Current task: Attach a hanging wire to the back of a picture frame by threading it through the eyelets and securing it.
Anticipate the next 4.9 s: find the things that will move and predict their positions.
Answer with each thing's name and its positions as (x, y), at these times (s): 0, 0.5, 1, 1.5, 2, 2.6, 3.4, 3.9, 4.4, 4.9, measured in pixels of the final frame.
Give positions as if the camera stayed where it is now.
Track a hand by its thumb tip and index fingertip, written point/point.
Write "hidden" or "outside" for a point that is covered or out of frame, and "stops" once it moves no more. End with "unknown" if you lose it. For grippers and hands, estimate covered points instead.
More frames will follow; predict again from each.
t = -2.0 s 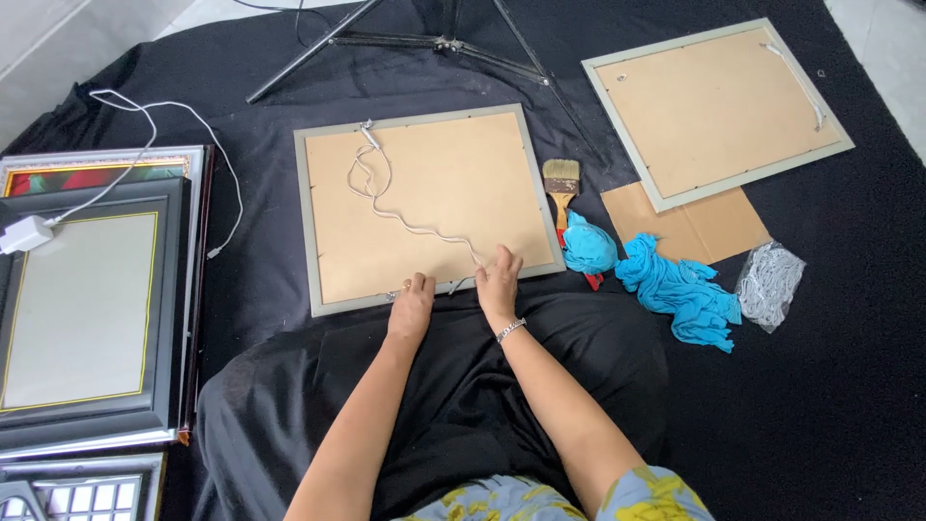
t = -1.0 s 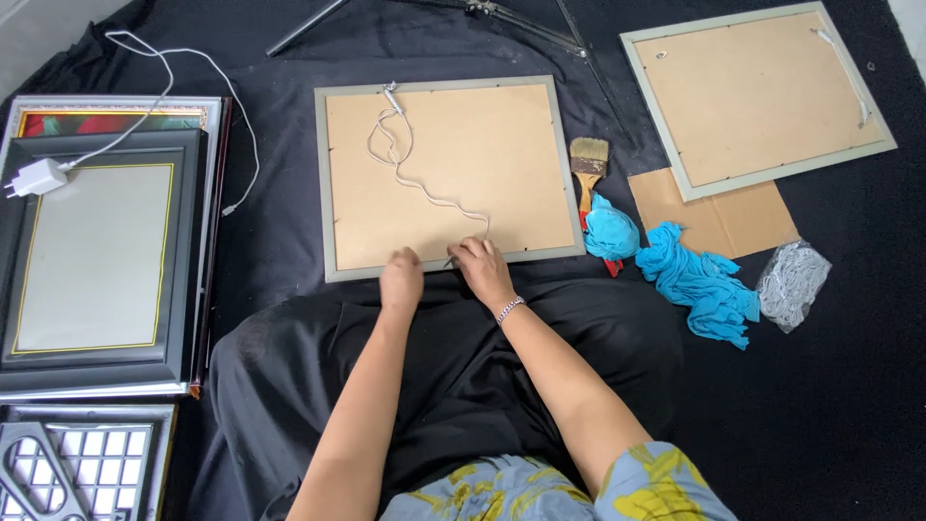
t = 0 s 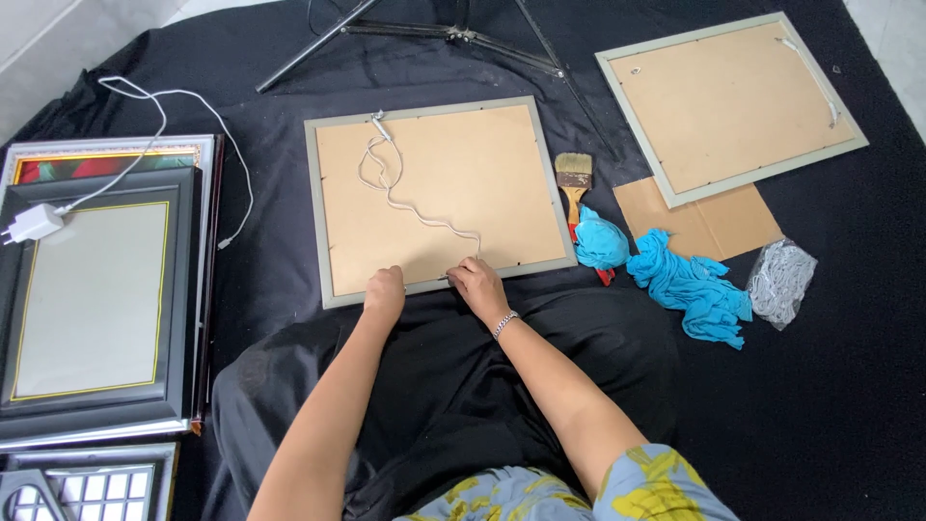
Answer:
white hanging cord: (404, 205) (398, 192) (400, 194) (398, 195) (400, 198) (402, 219) (425, 246) (415, 254) (403, 253) (412, 258)
left hand: (391, 286)/(395, 286) (399, 283)/(403, 281) (408, 287)/(408, 279) (404, 288)/(409, 280) (401, 273)/(394, 274) (385, 249)/(379, 231) (418, 266)/(419, 264) (412, 271)/(409, 262) (408, 291)/(399, 269) (420, 269)/(414, 267)
right hand: (452, 275)/(451, 275) (429, 254)/(426, 250) (417, 277)/(414, 272) (410, 280)/(415, 279) (412, 281)/(411, 269) (402, 246)/(401, 254) (478, 238)/(466, 225) (420, 248)/(422, 250) (396, 248)/(403, 246) (405, 246)/(414, 244)

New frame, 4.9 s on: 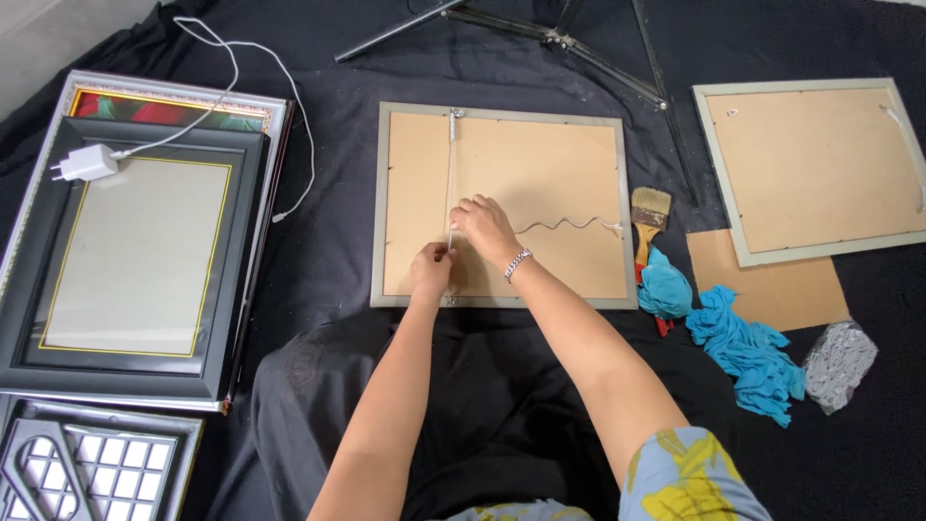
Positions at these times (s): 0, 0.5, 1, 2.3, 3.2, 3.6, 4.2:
right hand: (450, 226)/(459, 225) (449, 222)/(456, 221) (474, 241)/(475, 241) (452, 243)/(454, 239) (450, 259)/(451, 257) (437, 274)/(444, 266) (455, 263)/(459, 262)

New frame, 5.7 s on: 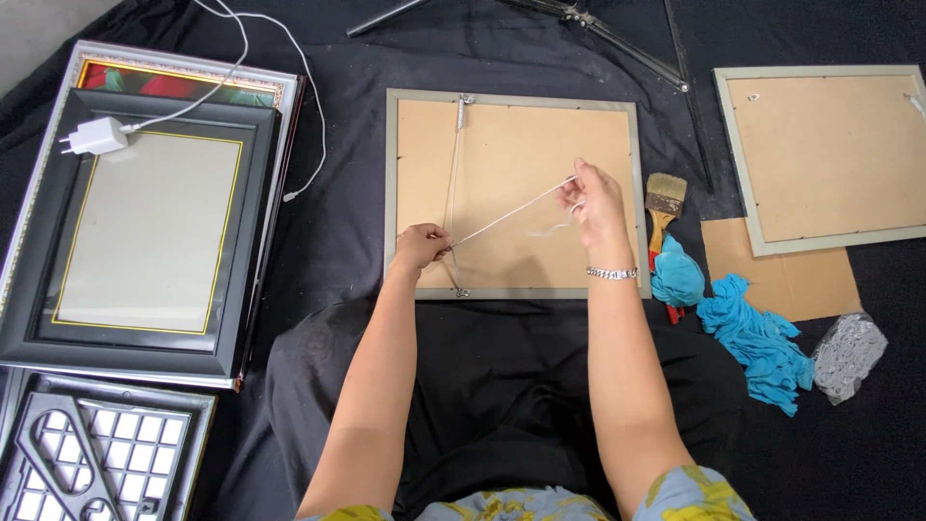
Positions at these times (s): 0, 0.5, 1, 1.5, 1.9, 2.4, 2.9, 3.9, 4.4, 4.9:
right hand: (577, 157)/(577, 178) (456, 250)/(455, 242) (455, 243)/(461, 244) (454, 242)/(458, 245) (446, 259)/(449, 256) (445, 255)/(448, 258) (462, 235)/(458, 242) (554, 185)/(567, 182) (453, 242)/(456, 238) (449, 242)/(451, 242)

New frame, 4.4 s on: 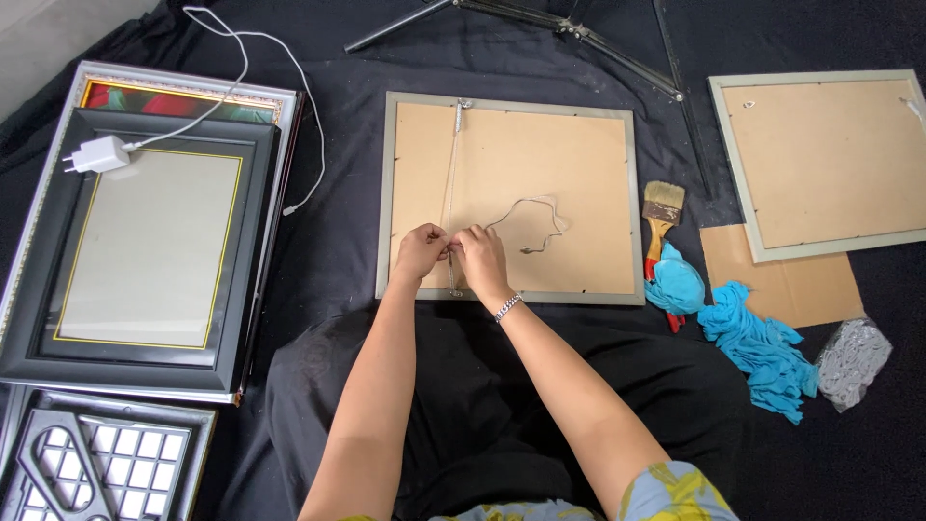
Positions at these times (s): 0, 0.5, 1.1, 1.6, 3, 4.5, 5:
left hand: (444, 240)/(446, 237) (446, 246)/(450, 244) (456, 255)/(461, 252) (452, 252)/(456, 250) (448, 251)/(451, 247) (454, 252)/(456, 250) (447, 249)/(451, 246)
right hand: (454, 249)/(457, 246) (450, 250)/(452, 250) (441, 271)/(448, 267) (462, 259)/(467, 258) (506, 227)/(504, 203) (444, 261)/(448, 269) (480, 245)/(481, 255)

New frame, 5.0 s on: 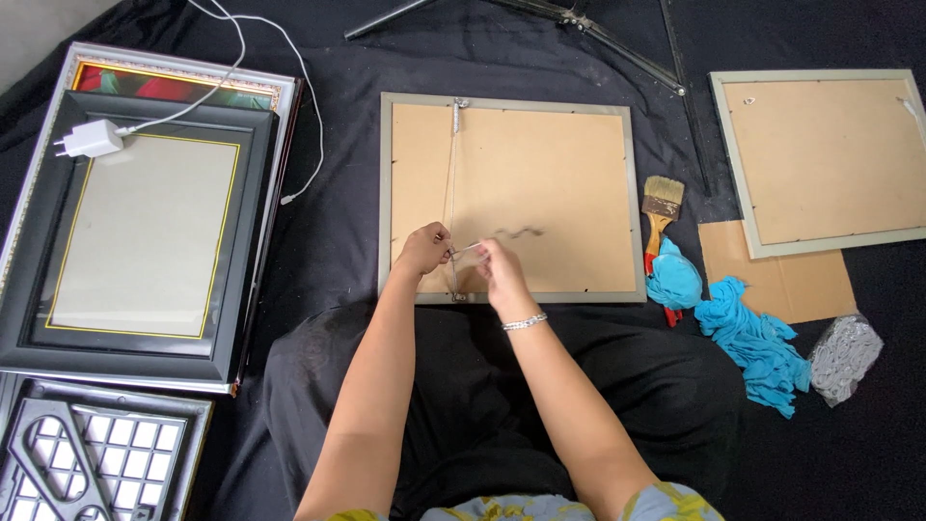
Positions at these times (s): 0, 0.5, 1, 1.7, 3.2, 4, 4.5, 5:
right hand: (480, 239)/(481, 249) (524, 202)/(526, 222) (490, 225)/(489, 211) (451, 249)/(457, 249) (460, 241)/(460, 249) (525, 225)/(528, 225) (451, 255)/(453, 250) (456, 255)/(459, 248)

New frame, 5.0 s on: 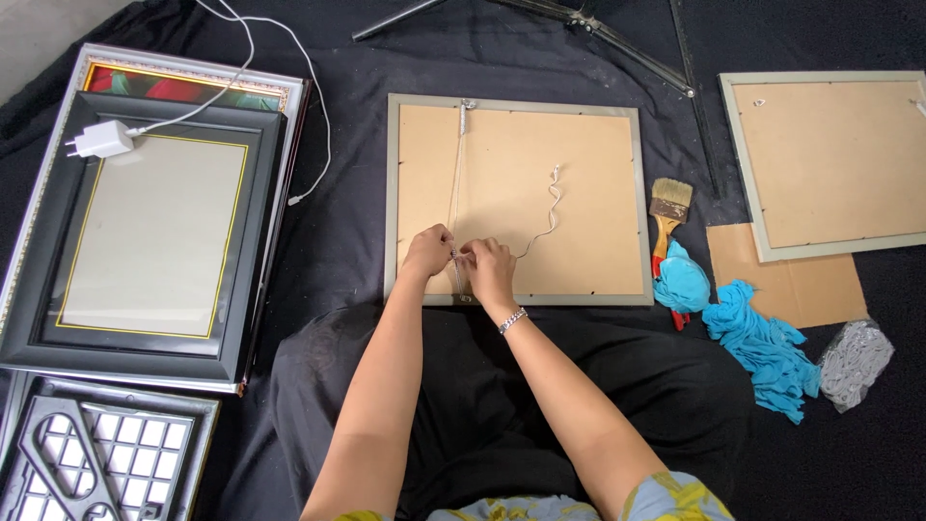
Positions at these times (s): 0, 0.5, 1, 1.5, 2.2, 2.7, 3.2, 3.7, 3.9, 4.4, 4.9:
right hand: (463, 260)/(466, 253) (455, 261)/(450, 258) (457, 265)/(462, 267) (466, 242)/(464, 253) (543, 227)/(544, 218) (459, 261)/(461, 258) (454, 262)/(453, 261) (443, 266)/(455, 272) (455, 263)/(462, 266) (463, 254)/(462, 264) (495, 240)/(494, 245)

